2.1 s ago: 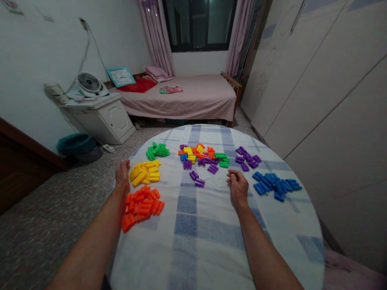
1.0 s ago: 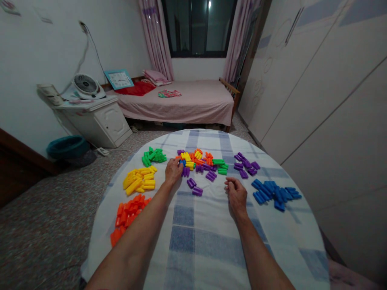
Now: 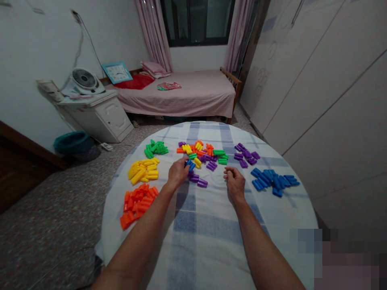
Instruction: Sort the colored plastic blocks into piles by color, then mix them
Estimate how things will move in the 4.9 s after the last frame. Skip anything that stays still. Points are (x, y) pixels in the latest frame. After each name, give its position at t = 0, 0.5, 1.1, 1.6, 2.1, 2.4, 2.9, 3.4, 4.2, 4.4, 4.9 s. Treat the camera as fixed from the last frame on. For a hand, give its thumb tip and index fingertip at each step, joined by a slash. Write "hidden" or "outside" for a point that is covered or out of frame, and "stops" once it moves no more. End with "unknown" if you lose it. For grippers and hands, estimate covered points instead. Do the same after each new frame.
purple plastic block: (202, 183) (202, 183) (197, 181) (235, 156) hidden hidden hidden hidden hidden hidden hidden
purple plastic block: (195, 178) (195, 178) (195, 178) (195, 178) (195, 178) (200, 165) (216, 157) (223, 146) hidden hidden hidden
purple plastic block: (212, 166) (212, 166) (212, 166) (212, 166) (212, 165) (213, 165) (230, 159) hidden hidden hidden hidden
long green block piece: (223, 160) (223, 160) (223, 160) (223, 160) (223, 160) (223, 160) (223, 160) (223, 160) (215, 167) hidden hidden
left hand: (187, 164)/(188, 159) (186, 172)/(188, 166) (189, 170)/(193, 167) (189, 169)/(192, 166) (188, 167)/(192, 165) (186, 166)/(188, 164) stops
right hand: (228, 171)/(225, 168) (219, 174)/(216, 172) (201, 185)/(201, 181) (235, 156)/(237, 154) (199, 175)/(205, 163) (203, 173)/(205, 168) (219, 166)/(222, 160) (228, 153)/(228, 146) (211, 166)/(209, 161) (207, 162)/(206, 156) (205, 162)/(204, 152)

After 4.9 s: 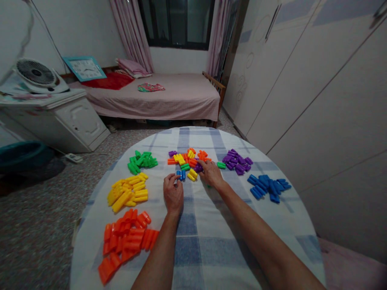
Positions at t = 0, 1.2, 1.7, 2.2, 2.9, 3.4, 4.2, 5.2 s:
purple plastic block: hidden (210, 180) (239, 177) (249, 192) stops
orange plastic block: (193, 163) (200, 177) (175, 177) (174, 178) (170, 203) (154, 240) stops
bunch of orange blocks: (174, 160) (174, 160) (174, 160) (174, 160) (174, 160) (174, 160) (175, 160) (187, 158)
left hand: (179, 181)/(182, 176) (193, 181)/(191, 174) (177, 178)/(177, 175) (177, 177)/(173, 170) (172, 199)/(171, 186) (156, 201)/(156, 194) (176, 165)/(176, 157) (190, 166)/(189, 151)
right hand: (201, 172)/(198, 162) (214, 182)/(211, 180) (243, 181)/(239, 178) (232, 193)/(228, 188) (227, 195)/(221, 191) stops

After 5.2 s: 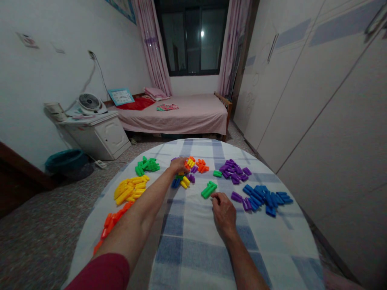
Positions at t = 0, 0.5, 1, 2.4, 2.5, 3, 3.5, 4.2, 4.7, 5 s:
bunch of orange blocks: (186, 165) (165, 155) (137, 215) (129, 211) (129, 211) hidden hidden hidden hidden hidden
bunch of orange blocks: (202, 168) (202, 168) (202, 168) (208, 169) (208, 170) (194, 157) (195, 159) (78, 218) (104, 227) (102, 231)
left hand: (188, 172)/(188, 159) (174, 158)/(169, 149) (144, 235)/(148, 210) (207, 171)/(208, 170) (208, 172)/(209, 169) (193, 159)/(193, 157) (195, 161)/(195, 158) (100, 211)/(95, 203) (103, 221)/(109, 213) (98, 222)/(102, 215)

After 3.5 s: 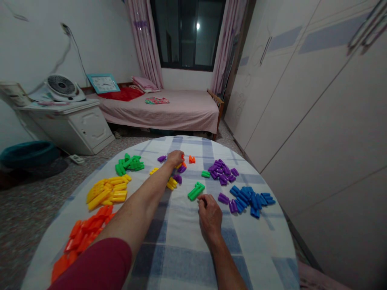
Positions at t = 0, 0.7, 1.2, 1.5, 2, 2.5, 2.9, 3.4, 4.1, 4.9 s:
bunch of orange blocks: (183, 159) (18, 240) (62, 245) (59, 251) (59, 251) hidden hidden hidden hidden hidden
small orange block piece: (192, 160) (192, 160) (192, 160) (192, 160) (192, 160) (192, 160) (192, 160) (194, 161) (146, 201) (140, 220)
left hand: (184, 161)/(184, 157) (61, 222)/(56, 211) (67, 232)/(77, 221) (60, 234)/(68, 223) (32, 248)/(44, 235) (176, 170)/(179, 165) (187, 165)/(187, 163) (195, 163)/(193, 161) (142, 207)/(149, 196) (150, 179)/(159, 170)

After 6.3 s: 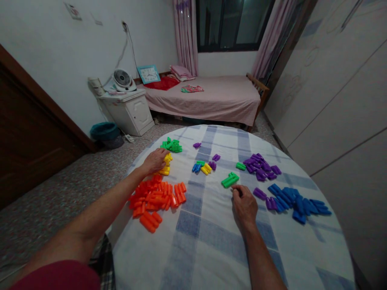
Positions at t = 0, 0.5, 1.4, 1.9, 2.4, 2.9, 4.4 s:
long green block piece: (230, 180) (230, 180) (230, 180) (230, 180) (230, 180) (234, 178) (183, 144)
yellow plastic block: (206, 168) (206, 168) (177, 152) hidden hidden hidden hidden
left hand: (164, 162)/(169, 155) (189, 164)/(191, 159) (178, 157)/(179, 149) (171, 154)/(171, 152) (204, 166)/(203, 162) (233, 184)/(238, 175) (205, 142)/(206, 140)

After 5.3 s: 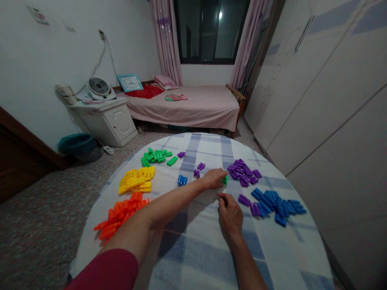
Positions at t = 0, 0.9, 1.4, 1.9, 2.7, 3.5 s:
purple plastic block: (244, 201) (244, 201) (244, 201) (237, 196) (207, 171) (207, 171)
green plastic block: (224, 180) (170, 154) (168, 154) hidden hidden hidden
left hand: (221, 182)/(225, 179) (172, 166)/(177, 161) (207, 192)/(209, 197) (206, 191)/(209, 195) (206, 190)/(209, 194) (195, 180)/(198, 189)
right hand: (222, 199)/(218, 196) (222, 199)/(217, 196) (222, 198)/(218, 196) (240, 204)/(241, 195) (222, 196)/(219, 190) (195, 177)/(193, 168)

